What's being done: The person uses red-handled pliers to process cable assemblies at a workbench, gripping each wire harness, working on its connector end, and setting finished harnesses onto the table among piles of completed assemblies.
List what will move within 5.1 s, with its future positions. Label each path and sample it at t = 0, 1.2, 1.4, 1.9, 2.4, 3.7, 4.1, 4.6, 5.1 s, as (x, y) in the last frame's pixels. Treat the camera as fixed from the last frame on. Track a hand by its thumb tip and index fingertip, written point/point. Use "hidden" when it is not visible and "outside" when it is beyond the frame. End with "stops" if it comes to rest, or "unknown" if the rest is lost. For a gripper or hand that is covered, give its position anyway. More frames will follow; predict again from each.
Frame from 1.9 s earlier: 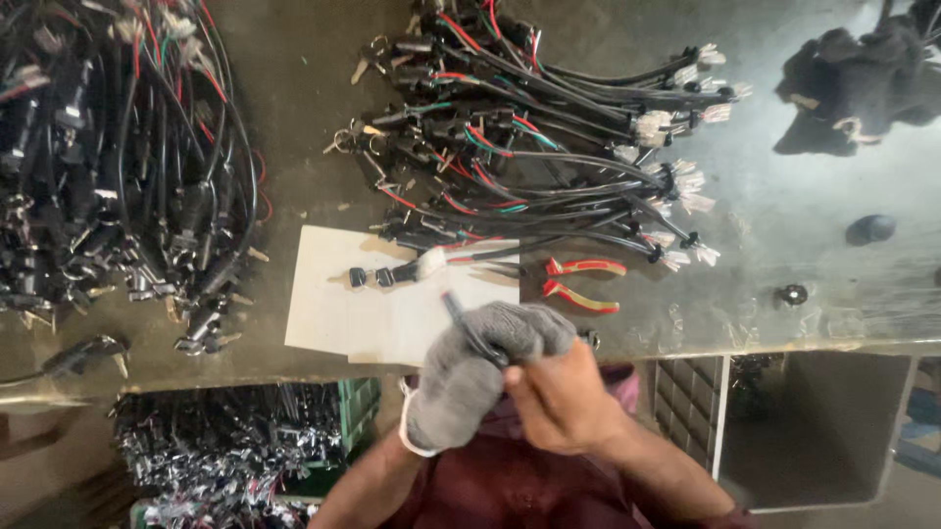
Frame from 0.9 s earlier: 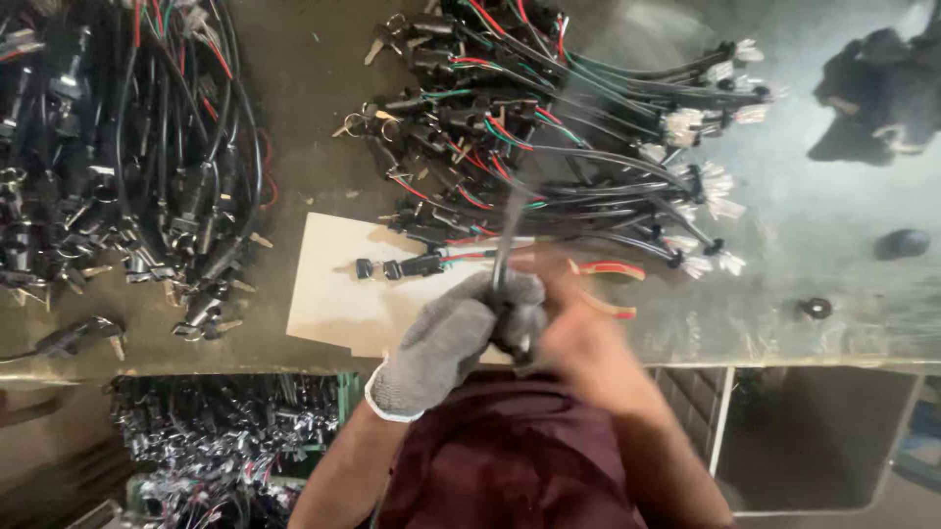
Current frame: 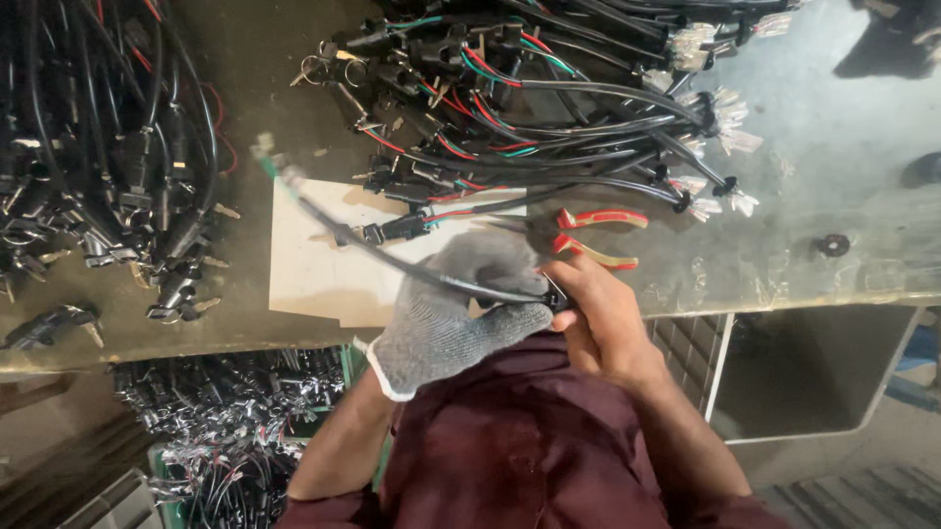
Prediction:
red-handled pliers: (573, 235) (573, 235) (573, 235) (579, 253) (574, 310) (618, 296) (608, 299) (581, 305) (587, 321)
black key-switch wire harness: (419, 273) (462, 229) (468, 196) (465, 181) (593, 179) (627, 186) (631, 195) (595, 173) (617, 183)
left hand: (540, 315)/(516, 267) (535, 314)/(539, 301) (522, 304)/(524, 248) (507, 308)/(511, 285) (503, 328)/(509, 268) (536, 360)/(544, 275) (539, 355)/(544, 278) (551, 350)/(526, 264) (548, 356)/(528, 277)
right hand: (552, 310)/(551, 269) (531, 318)/(521, 276) (532, 303)/(559, 253) (565, 283)/(580, 246) (537, 305)/(555, 264) (588, 248)/(623, 246) (596, 273)/(631, 273) (566, 299)/(575, 265) (557, 315)/(597, 300)

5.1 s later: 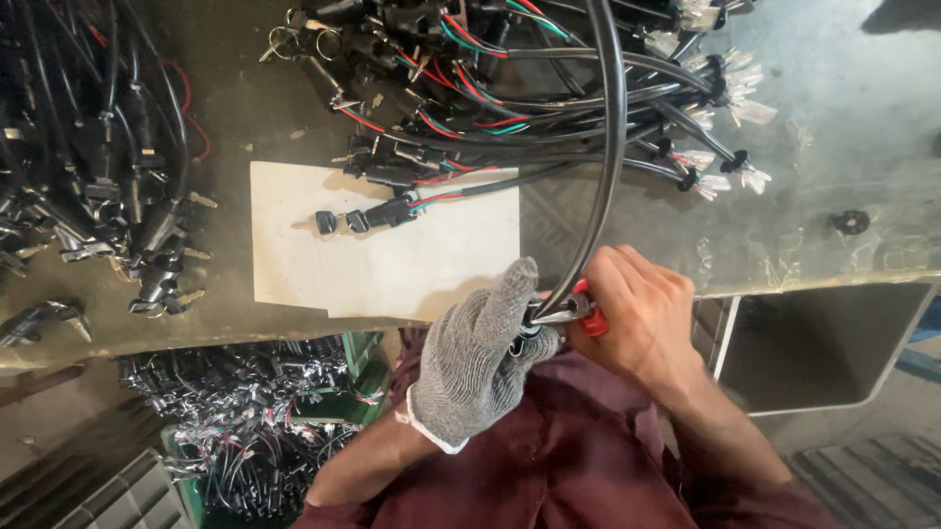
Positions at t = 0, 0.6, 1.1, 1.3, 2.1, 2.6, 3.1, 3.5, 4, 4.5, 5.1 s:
red-handled pliers: (582, 309) (572, 311) (560, 292) (556, 285) (576, 257) (597, 227) stops
black key-switch wire harness: (613, 162) (652, 160) (695, 228) (611, 158) (193, 58) stops
black key-switch wire harness: hidden hidden hidden hidden (636, 119) (428, 205) (436, 276) (678, 406) (480, 200) (381, 276) (487, 140)
left hand: (542, 343)/(520, 263) (524, 315)/(520, 258) (550, 373)/(567, 278) (525, 324)/(518, 242) (469, 235)/(424, 132) (509, 259)/(523, 249) (446, 298)/(460, 289) (631, 437)/(636, 422) (488, 277)/(514, 262) (531, 294)/(512, 263) (533, 277)/(529, 232)
right hand: (552, 300)/(594, 285) (547, 311)/(575, 290) (518, 298)/(550, 277) (536, 286)/(550, 253) (558, 194)/(550, 178) (550, 282)/(532, 271) (490, 320)/(500, 276) outside/(800, 438) (542, 241)/(527, 214) (546, 277)/(536, 237) (557, 269)/(541, 241)

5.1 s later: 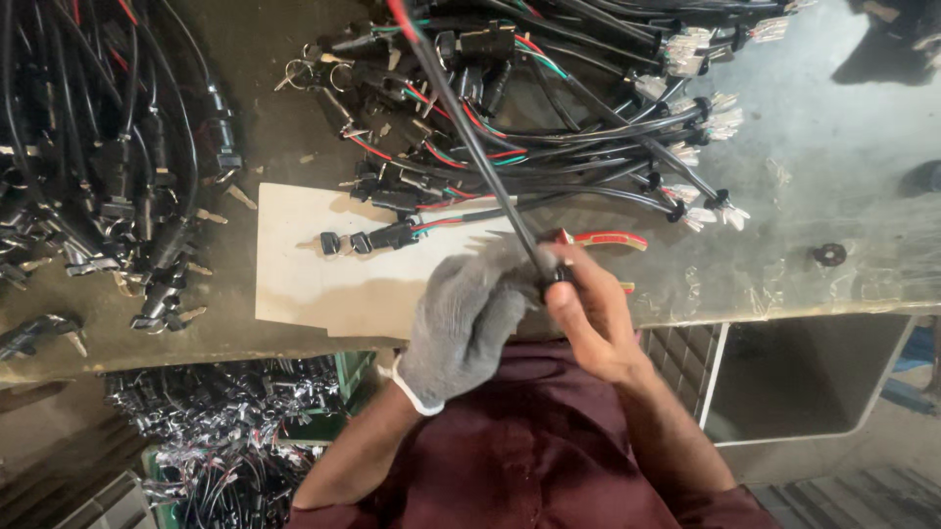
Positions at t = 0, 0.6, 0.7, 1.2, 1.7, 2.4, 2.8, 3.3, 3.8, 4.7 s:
red-handled pliers: (588, 247) (588, 247) (588, 247) (588, 247) (599, 294) (565, 305) (573, 320) (571, 317) (578, 302) (591, 274)
black key-switch wire harness: (485, 169) (436, 265) (410, 296) (483, 164) (631, 184) (623, 211) (626, 203) (619, 196) (667, 280) hidden
left hand: (526, 300)/(524, 257) (529, 371)/(542, 344) (525, 378)/(533, 353) (505, 283)/(520, 252) (507, 329)/(534, 294) (530, 347)/(510, 261) (532, 340)/(508, 278) (516, 316)/(517, 269) (547, 389)/(567, 299) (311, 225)/(205, 173)
right hand: (550, 293)/(534, 266) (537, 352)/(496, 323) (540, 368)/(495, 334) (523, 320)/(565, 247) (580, 294)/(573, 268) (551, 306)/(558, 272) (563, 314)/(581, 298) (554, 320)/(571, 298) (507, 301)/(551, 287) (533, 161)/(531, 120)

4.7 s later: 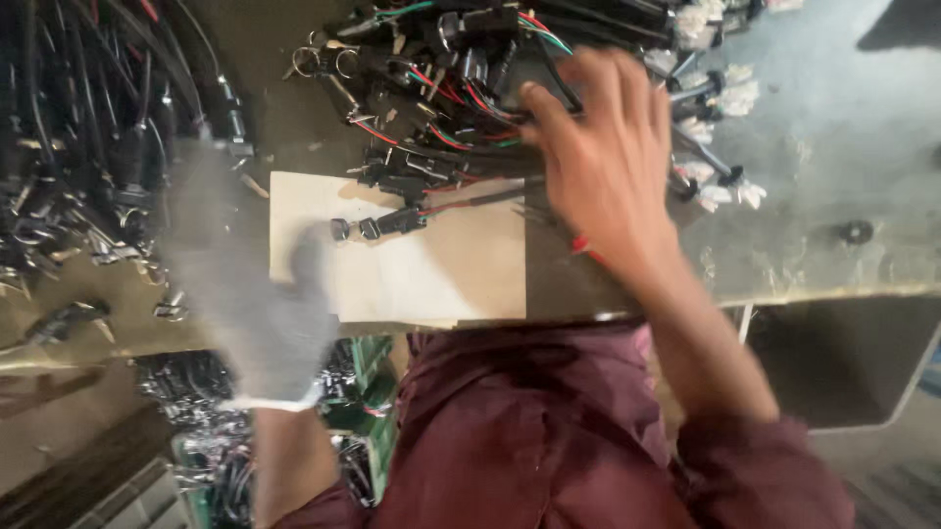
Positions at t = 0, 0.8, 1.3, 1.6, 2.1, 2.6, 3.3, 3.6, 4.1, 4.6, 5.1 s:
black key-switch wire harness: hidden (618, 150) (597, 189) outside (487, 2) (572, 43) outside outside outside outside (504, 265)
left hand: (318, 208)/(214, 157) (496, 108)/(488, 6) (576, 212)/(587, 142) (424, 10)/(465, 17) (445, 107)/(474, 99) (516, 142)/(528, 115) (343, 70)/(388, 113) (390, 40)/(434, 74) (444, 32)/(471, 47) (358, 42)/(398, 41) (516, 248)/(548, 232)
right hand: (539, 142)/(536, 98) (628, 156)/(624, 146) (627, 177)/(628, 156) (555, 160)/(594, 85) (591, 135)/(569, 97) (562, 161)/(543, 119) (532, 163)/(503, 94) (515, 175)/(474, 128) (509, 179)/(507, 148) (494, 142)/(509, 58) (652, 288)/(598, 318)

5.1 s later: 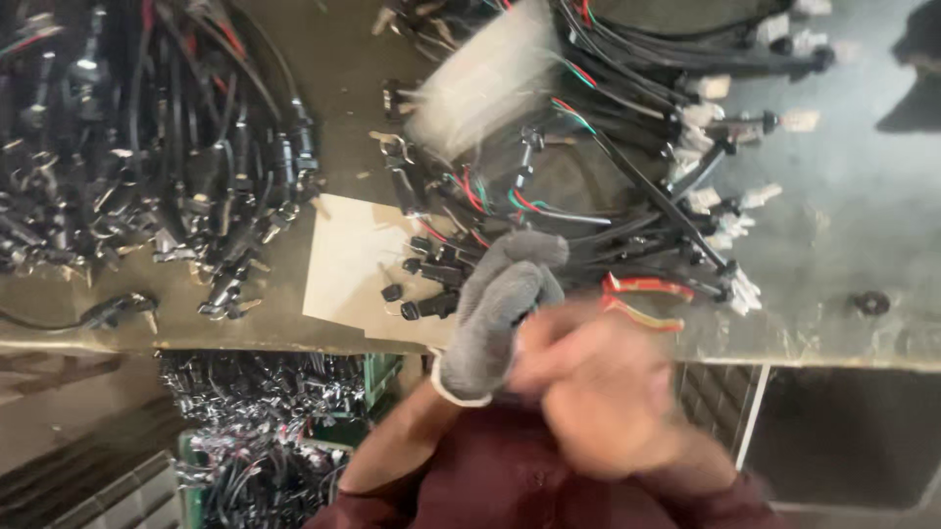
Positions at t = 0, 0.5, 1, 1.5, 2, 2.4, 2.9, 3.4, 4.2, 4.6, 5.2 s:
red-handled pliers: (623, 297) (623, 297) (665, 185) (656, 189) (656, 189) (656, 189) (656, 189) (656, 189) (656, 189) (656, 189) (616, 310)
black key-switch wire harness: (529, 301) (516, 425) (517, 410) (483, 289) (686, 417) (506, 239) (413, 302) (500, 204) (498, 249) (493, 180) (651, 234)
black key-switch wire harness: (498, 252) (492, 227) (487, 209) (520, 206) stops
bunch of black wire harnesses with white connectors: (595, 147) (595, 137) (598, 64) (580, 125) stops
left hand: (541, 286)/(572, 274) (586, 304)/(608, 243) (631, 200)/(646, 110) (495, 317)/(510, 283) (636, 446)/(641, 417) (524, 311)/(545, 286) (554, 340)/(539, 303) (556, 329)/(558, 284) (559, 340)/(555, 336) (507, 280)/(517, 249) (568, 369)/(570, 299)
right hand: (667, 339)/(614, 361) outside/(426, 519) (554, 445)/(545, 419) (571, 329)/(577, 302) (895, 448)/(865, 437) (561, 305)/(546, 263) (573, 328)/(563, 291) (574, 313)/(560, 291) (560, 347)/(542, 301) (587, 249)/(654, 186) (603, 315)/(600, 287)

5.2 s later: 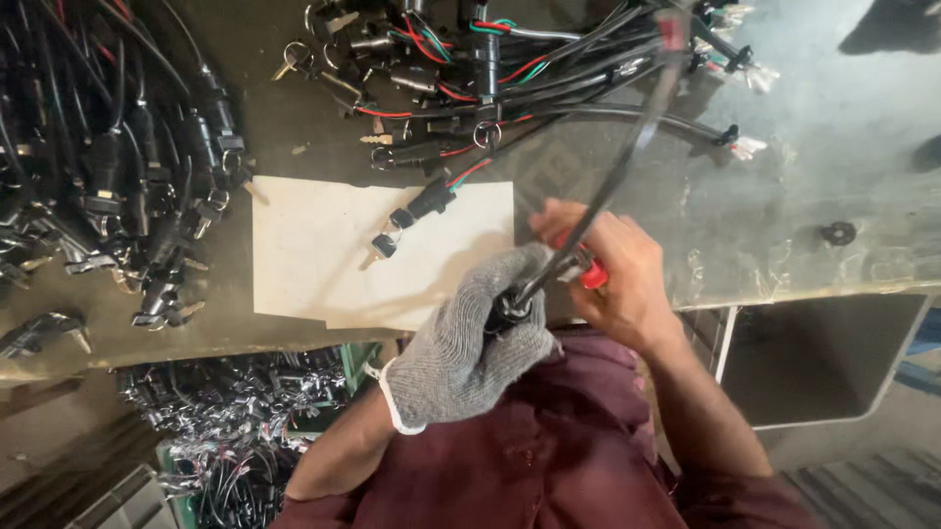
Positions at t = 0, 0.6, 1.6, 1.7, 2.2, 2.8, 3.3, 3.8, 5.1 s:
red-handled pliers: (584, 269) (559, 288) (559, 298) (563, 305) (541, 271) (586, 233) stops
black key-switch wire harness: (613, 184) (596, 154) (609, 163) (624, 173) (606, 159) hidden hidden hidden hidden
black key-switch wire harness: (588, 112) (588, 112) (588, 112) (588, 112) (588, 112) (574, 119) (578, 128) (596, 139) (474, 329)
left hand: (540, 336)/(535, 263) (531, 321)/(503, 235) (523, 325)/(505, 251) (530, 355)/(527, 264) (483, 289)/(468, 224) (133, 292)/(119, 202) (178, 362)/(199, 274) (274, 489)/(325, 419) (396, 307)/(445, 292)
right hand: (572, 274)/(566, 246) (536, 284)/(555, 256) (534, 299)/(565, 282) (528, 287)/(556, 276) (529, 273)/(545, 233) (560, 138)/(573, 105) (568, 144)/(562, 126) (565, 158)/(572, 139) (485, 330)/(498, 306)

